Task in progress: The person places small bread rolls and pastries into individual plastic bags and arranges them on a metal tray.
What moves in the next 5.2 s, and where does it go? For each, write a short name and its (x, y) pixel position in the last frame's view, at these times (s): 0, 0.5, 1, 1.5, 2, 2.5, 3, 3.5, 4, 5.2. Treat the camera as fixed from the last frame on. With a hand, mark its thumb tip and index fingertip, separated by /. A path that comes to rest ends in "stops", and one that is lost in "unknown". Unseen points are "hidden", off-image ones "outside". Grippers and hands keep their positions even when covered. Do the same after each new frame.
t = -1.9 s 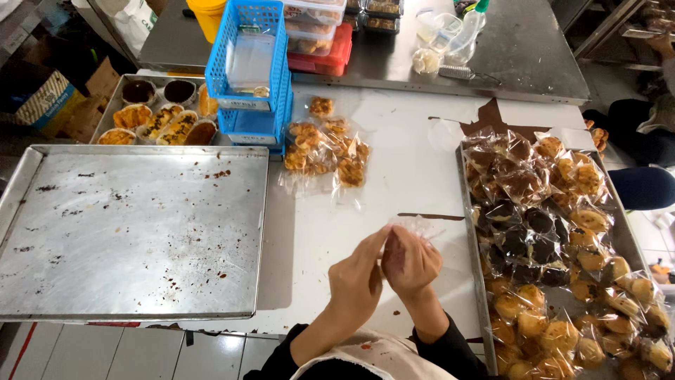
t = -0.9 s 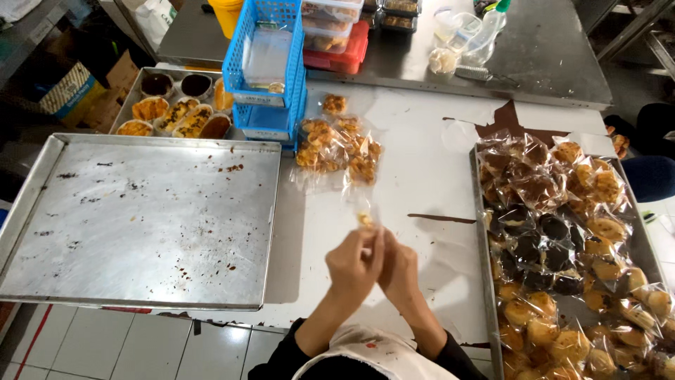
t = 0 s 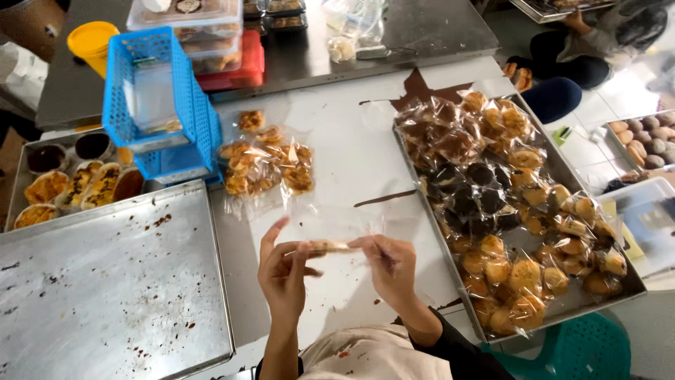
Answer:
bagged flower-shaped pastry: (326, 248) (323, 230) (409, 196) (427, 168) (380, 169) stops
bagged flower-shaped pastry: (298, 178) (298, 178) (298, 178) (298, 178) (318, 202) (345, 294) (351, 295) (349, 267) (344, 267) (276, 245)
left hand: (304, 248)/(308, 247) (298, 240)/(303, 256) (340, 229)/(336, 221) (284, 214)/(271, 209) (311, 190)/(314, 193) (306, 218)/(299, 203) (330, 313)/(340, 304) (337, 253)/(343, 245) (326, 251)/(330, 240) (304, 238)/(299, 243)
right hand: (363, 240)/(353, 245) (359, 241)/(356, 250) (426, 212)/(421, 207) (438, 173)/(440, 173) (329, 231)/(337, 196) (363, 221)/(350, 230) (386, 305)/(379, 281) (372, 250)/(365, 262) (417, 256)/(412, 269) (375, 227)/(362, 225)

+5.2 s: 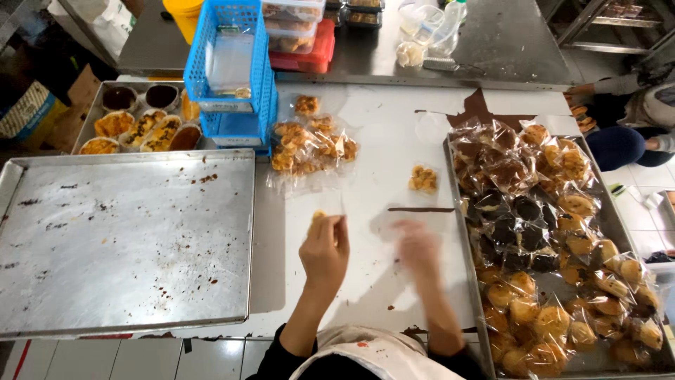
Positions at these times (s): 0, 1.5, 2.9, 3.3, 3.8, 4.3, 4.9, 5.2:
bagged flower-shaped pastry: (320, 218) (356, 219) (420, 182) stops
bagged flower-shaped pastry: hidden hidden (355, 188) (385, 252) (400, 248) (358, 209) (393, 251) (388, 253)
left hand: (344, 219)/(339, 222) (333, 228)/(339, 236) (331, 166)/(326, 163) (377, 227)/(380, 215) (385, 232)/(388, 216) (371, 217)/(359, 224) (372, 228)/(382, 225) (364, 226)/(378, 220)
right hand: (410, 225)/(397, 221) (394, 243)/(383, 246) (387, 210)/(389, 198) (387, 229)/(390, 208) (468, 190)/(454, 191) (367, 246)/(375, 224) (390, 255)/(387, 241) (418, 235)/(412, 229)

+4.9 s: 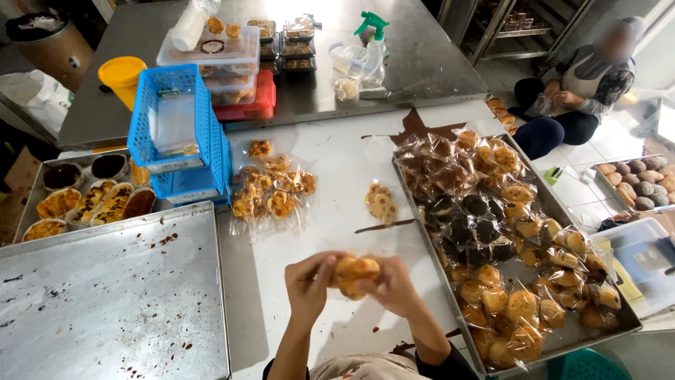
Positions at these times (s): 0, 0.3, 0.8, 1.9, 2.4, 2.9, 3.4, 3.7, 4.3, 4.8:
bagged flower-shaped pastry: (355, 274) (352, 277) (349, 253) (377, 198) (387, 208) stops
bagged flower-shaped pastry: (281, 204) (281, 204) (281, 204) (273, 200) (325, 242) (347, 275) (351, 290) (346, 288) (340, 287) (342, 280)
left hand: (334, 256)/(343, 251) (326, 256)/(339, 247) (318, 248)/(324, 249) (282, 222)/(286, 211) (302, 217)/(308, 214) (350, 264)/(340, 241) (342, 273)/(350, 264) (321, 264)/(335, 264) (332, 268)/(331, 254) (334, 269)/(323, 251)
right hand: (356, 279)/(352, 266) (378, 254)/(373, 250) (376, 248)/(373, 245) (367, 210)/(372, 207) (341, 237)/(338, 225) (361, 261)/(362, 255) (365, 274)/(366, 271) (383, 261)/(377, 269) (335, 273)/(335, 248) (399, 207)/(392, 214)

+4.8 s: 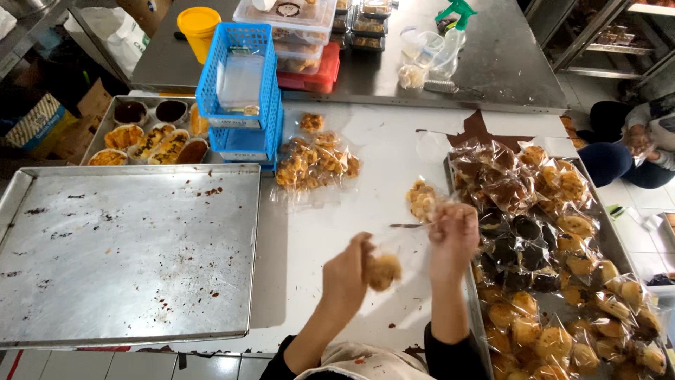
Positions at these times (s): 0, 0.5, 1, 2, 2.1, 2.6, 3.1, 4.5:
bagged flower-shaped pastry: (382, 271) (353, 231) (377, 269) (387, 254) (387, 232) (376, 230) (425, 198) (429, 204)
bagged flower-shaped pastry: (287, 175) (287, 175) (287, 175) (287, 175) (287, 175) (287, 175) (287, 175) (374, 273)
left hand: (374, 258)/(368, 238) (371, 245)/(366, 240) (359, 241)/(370, 241) (355, 245)/(359, 245) (351, 245)/(358, 246) (347, 234)/(343, 237) (293, 186)/(285, 178) (347, 243)/(358, 240)
right hand: (454, 211)/(445, 217) (353, 263)/(361, 250) (386, 273)/(381, 264) (424, 259)/(418, 260) (420, 262)/(412, 267) (396, 239)/(407, 238) (412, 204)/(413, 203) (415, 255)/(417, 254)

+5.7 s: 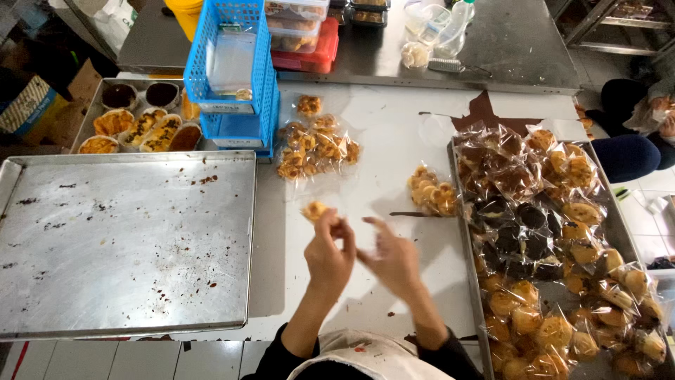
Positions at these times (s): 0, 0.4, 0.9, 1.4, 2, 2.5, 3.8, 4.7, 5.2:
bagged flower-shaped pastry: (315, 212) (374, 252) (380, 241) (350, 213) (373, 209) (428, 187) stops
bagged flower-shaped pastry: (292, 166) (292, 166) (292, 166) (292, 166) (292, 166) (293, 151) (363, 260) (372, 250) (356, 244)
left hand: (349, 224)/(335, 211) (351, 226)/(344, 200) (349, 228)/(352, 223) (335, 231)/(336, 242) (354, 209)/(348, 199) (304, 170)/(299, 164) (331, 232)/(341, 225) (353, 225)/(350, 213) (363, 232)/(345, 215)
right hand: (366, 244)/(372, 234) (379, 253)/(376, 241) (418, 233)/(410, 232) (390, 234)/(387, 234) (397, 209)/(388, 223) (397, 181)/(400, 179) (402, 239)/(395, 240) (447, 183)/(439, 186) (349, 252)/(353, 231)

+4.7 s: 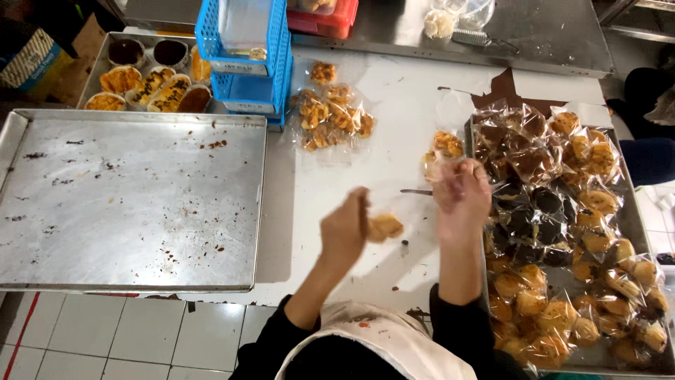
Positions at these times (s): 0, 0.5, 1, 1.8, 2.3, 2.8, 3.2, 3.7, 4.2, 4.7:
bagged flower-shaped pastry: (383, 227) (367, 220) (376, 228) (368, 199) (375, 183) (447, 173) stops
bagged flower-shaped pastry: (345, 119) (345, 119) (345, 119) (345, 119) (345, 119) (344, 113) (389, 168) (405, 222) (402, 242) (405, 245)
left hand: (365, 200)/(364, 188) (378, 207)/(361, 188) (356, 206)/(366, 201) (344, 210)/(346, 226) (349, 182)/(350, 172) (351, 141)/(350, 130) (383, 160)/(383, 157) (397, 215)/(386, 180) (387, 226)/(384, 220) (379, 230)/(380, 225)
right hand: (469, 165)/(460, 166) (359, 228)/(365, 207) (409, 222)/(401, 212) (406, 214)/(400, 224) (397, 193)/(394, 201) (416, 166)/(419, 169) (397, 184)/(408, 162) (430, 221)/(425, 207) (431, 240)/(428, 230) (432, 235)/(422, 233)

